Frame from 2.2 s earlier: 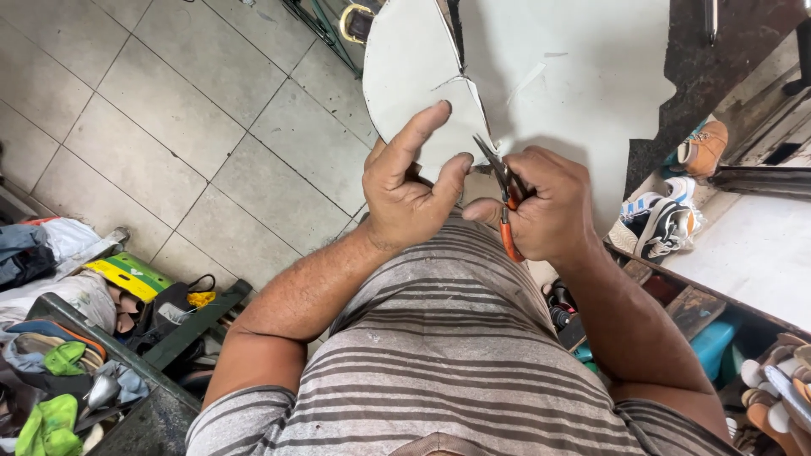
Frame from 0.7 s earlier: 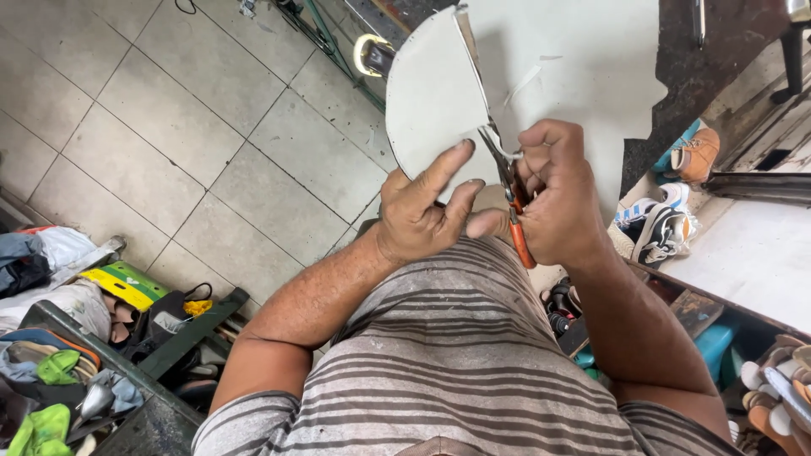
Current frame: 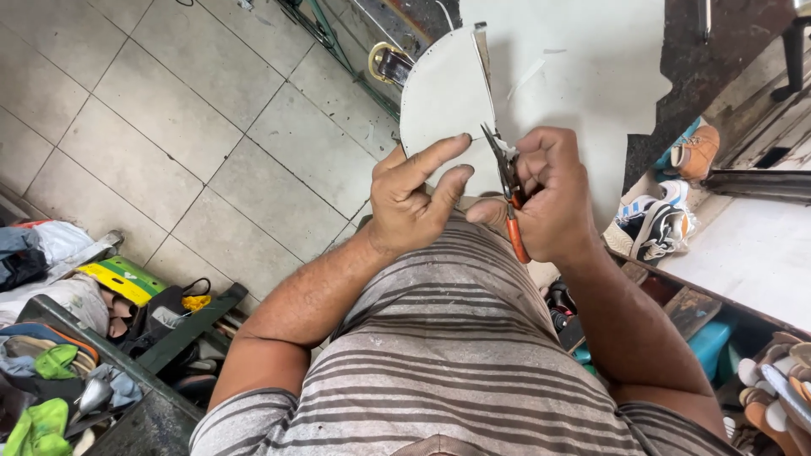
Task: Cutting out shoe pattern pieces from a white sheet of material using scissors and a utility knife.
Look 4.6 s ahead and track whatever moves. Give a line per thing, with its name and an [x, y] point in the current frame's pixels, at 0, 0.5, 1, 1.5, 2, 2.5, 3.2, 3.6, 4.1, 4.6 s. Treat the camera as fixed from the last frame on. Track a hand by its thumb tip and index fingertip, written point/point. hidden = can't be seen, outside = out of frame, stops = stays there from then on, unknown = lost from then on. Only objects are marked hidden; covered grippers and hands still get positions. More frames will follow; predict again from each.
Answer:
orange-handled scissors: [508, 187] [506, 183] [508, 180] [512, 178] [514, 178] [617, 104] [576, 85] [517, 186] [495, 205] [470, 233]
rounded white shoe piece: [446, 108] [450, 110] [456, 117] [465, 125] [470, 128] [467, 102] [448, 95] [408, 77] [400, 109] [392, 145]
left hand: [463, 173]/[460, 141] [467, 178]/[465, 146] [469, 181]/[470, 148] [475, 187]/[479, 158] [482, 187]/[488, 162] [465, 155]/[474, 119] [456, 111]/[453, 87] [435, 110]/[419, 84] [437, 149]/[415, 119] [424, 192]/[406, 163]
right hand: [476, 204]/[523, 147] [474, 203]/[518, 143] [471, 197]/[515, 144] [475, 193]/[517, 143] [482, 185]/[521, 142] [614, 88]/[602, 72] [539, 84]/[566, 59] [476, 213]/[521, 173] [460, 238]/[494, 191] [430, 255]/[470, 241]

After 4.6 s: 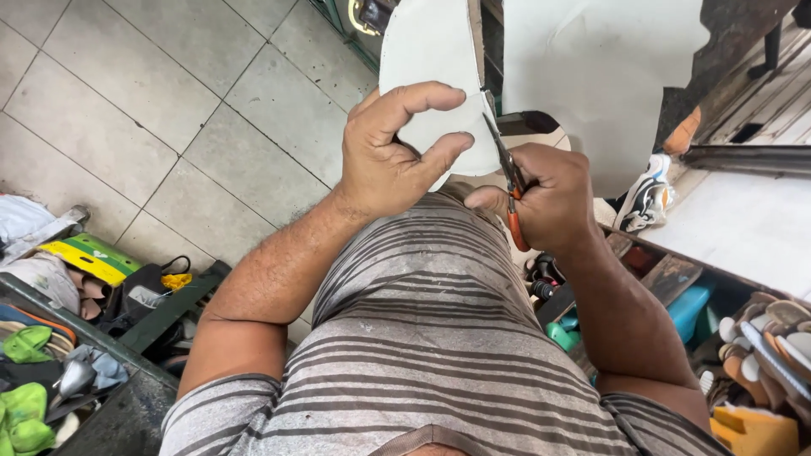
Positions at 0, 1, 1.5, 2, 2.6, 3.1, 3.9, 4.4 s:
orange-handled scissors: [512, 181] [595, 255] [613, 262] [637, 211] [682, 146] [667, 110] [665, 86] [659, 100]
rounded white shoe piece: [437, 79] [584, 181] [602, 201] [592, 158] [604, 125] [597, 91] [588, 76] [587, 82]
left hand: [469, 134]/[453, 99] [592, 237]/[594, 211] [612, 249]/[617, 228] [600, 210]/[607, 186] [570, 99]/[582, 70] [580, 136]/[560, 89] [551, 115]/[549, 78] [566, 141]/[543, 86]
right hand: [471, 205]/[508, 192] [560, 267]/[606, 223] [581, 275]/[613, 221] [609, 218]/[636, 183] [624, 136]/[658, 109] [599, 115]/[638, 65] [602, 99]/[633, 58] [595, 110]/[628, 57]

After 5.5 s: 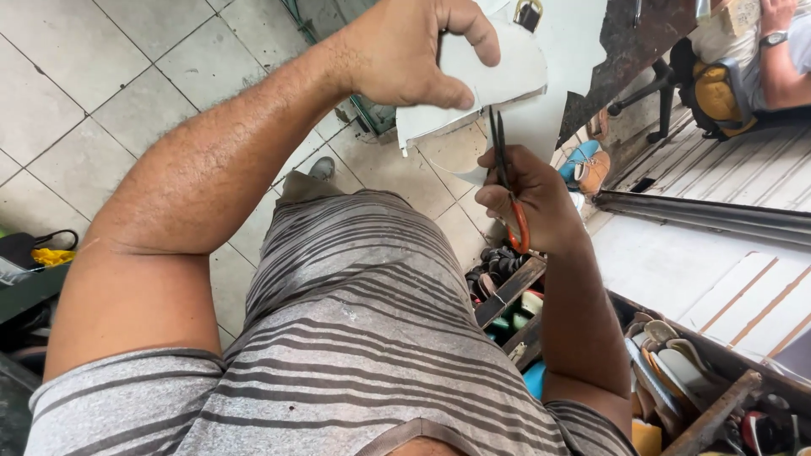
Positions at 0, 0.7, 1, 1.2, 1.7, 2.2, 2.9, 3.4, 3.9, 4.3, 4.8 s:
orange-handled scissors: [504, 177] [490, 165] [493, 168] [495, 169] [494, 173] [491, 179] [484, 174] [481, 176] [542, 46] [555, 43] [555, 43]
rounded white shoe piece: [482, 79] [479, 83] [479, 86] [482, 84] [461, 87] [449, 109] [448, 114] [451, 113] [444, 25] [442, 10] outside
left hand: [469, 106]/[487, 63] [473, 117]/[446, 80] [481, 119]/[448, 94] [478, 117]/[460, 94] [450, 99]/[463, 82] [446, 127]/[459, 94] [444, 131]/[463, 96] [445, 132]/[468, 97] [430, 51]/[425, 14] [441, 75]/[398, 24] [414, 28]/[392, 4]
right hand: [481, 190]/[482, 169] [464, 170]/[471, 154] [468, 176]/[472, 159] [469, 176]/[473, 158] [470, 186]/[474, 165] [466, 195]/[467, 170] [461, 192]/[469, 176] [453, 189]/[471, 189] [533, 67]/[560, 44] [463, 26]/[487, 22] [444, 1]/outside

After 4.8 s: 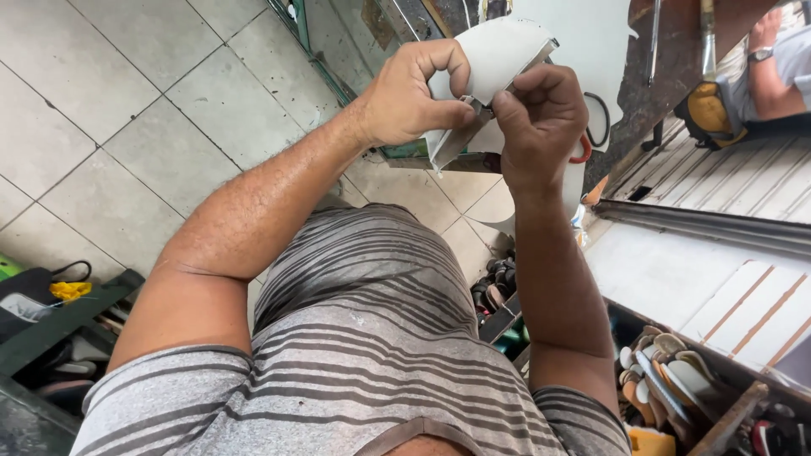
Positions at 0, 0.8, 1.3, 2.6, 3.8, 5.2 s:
rounded white shoe piece: [488, 76] [504, 104] [503, 120] [511, 130] [500, 133] [475, 145]
left hand: [469, 113]/[451, 94] [489, 105]/[476, 115] [484, 123]/[465, 130] [478, 137]/[470, 152] [474, 168]/[472, 153] [442, 157]/[446, 131]
right hand: [498, 92]/[521, 86] [513, 122]/[528, 106] [508, 129]/[529, 125] [497, 142]/[514, 119] [476, 145]/[497, 152] [512, 128]/[524, 125]

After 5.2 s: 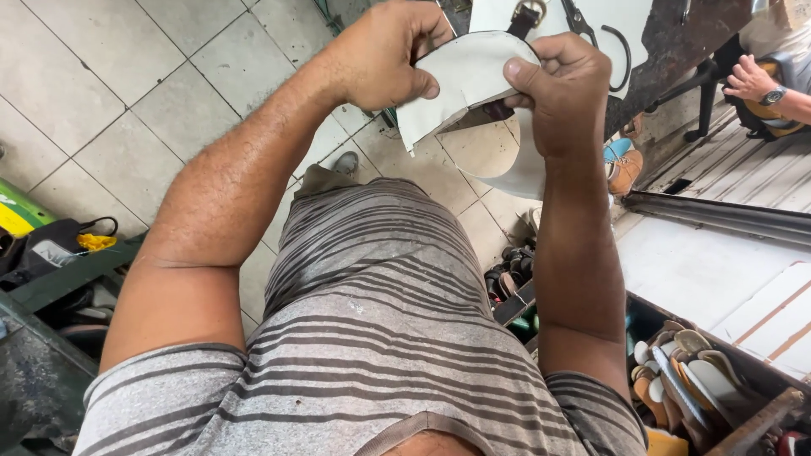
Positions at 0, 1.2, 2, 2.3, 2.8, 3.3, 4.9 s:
orange-handled scissors: [589, 35] [589, 35] [589, 35] [589, 35] [589, 35] outside outside
rounded white shoe piece: [466, 81] [469, 91] [479, 70] [469, 74] [472, 55] outside outside
left hand: [431, 93]/[434, 60] [478, 79]/[481, 73] [457, 63]/[467, 75] [452, 80]/[459, 67] [451, 64]/[470, 34] outside outside
right hand: [509, 62]/[523, 59] [497, 87]/[504, 103] [489, 81]/[492, 72] [492, 80]/[494, 58] [520, 29]/outside [588, 14]/[598, 2] outside

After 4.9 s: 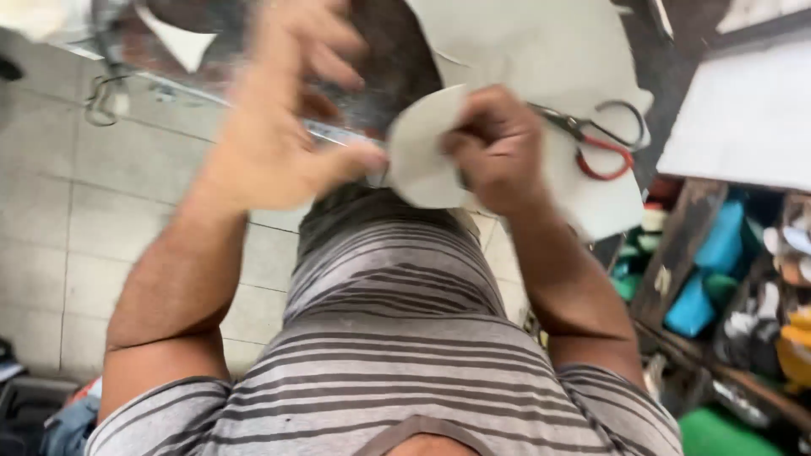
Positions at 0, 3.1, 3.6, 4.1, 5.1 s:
rounded white shoe piece: [428, 146] hidden hidden [543, 129] [542, 129]
large white sheet: [539, 76] [561, 142] [561, 132] [561, 121] [561, 121]
silver and black pen: [661, 18] [672, 135] [675, 88] [679, 23] [629, 131]
right hand: [446, 135]/[464, 124] [638, 165]/[651, 135] unknown

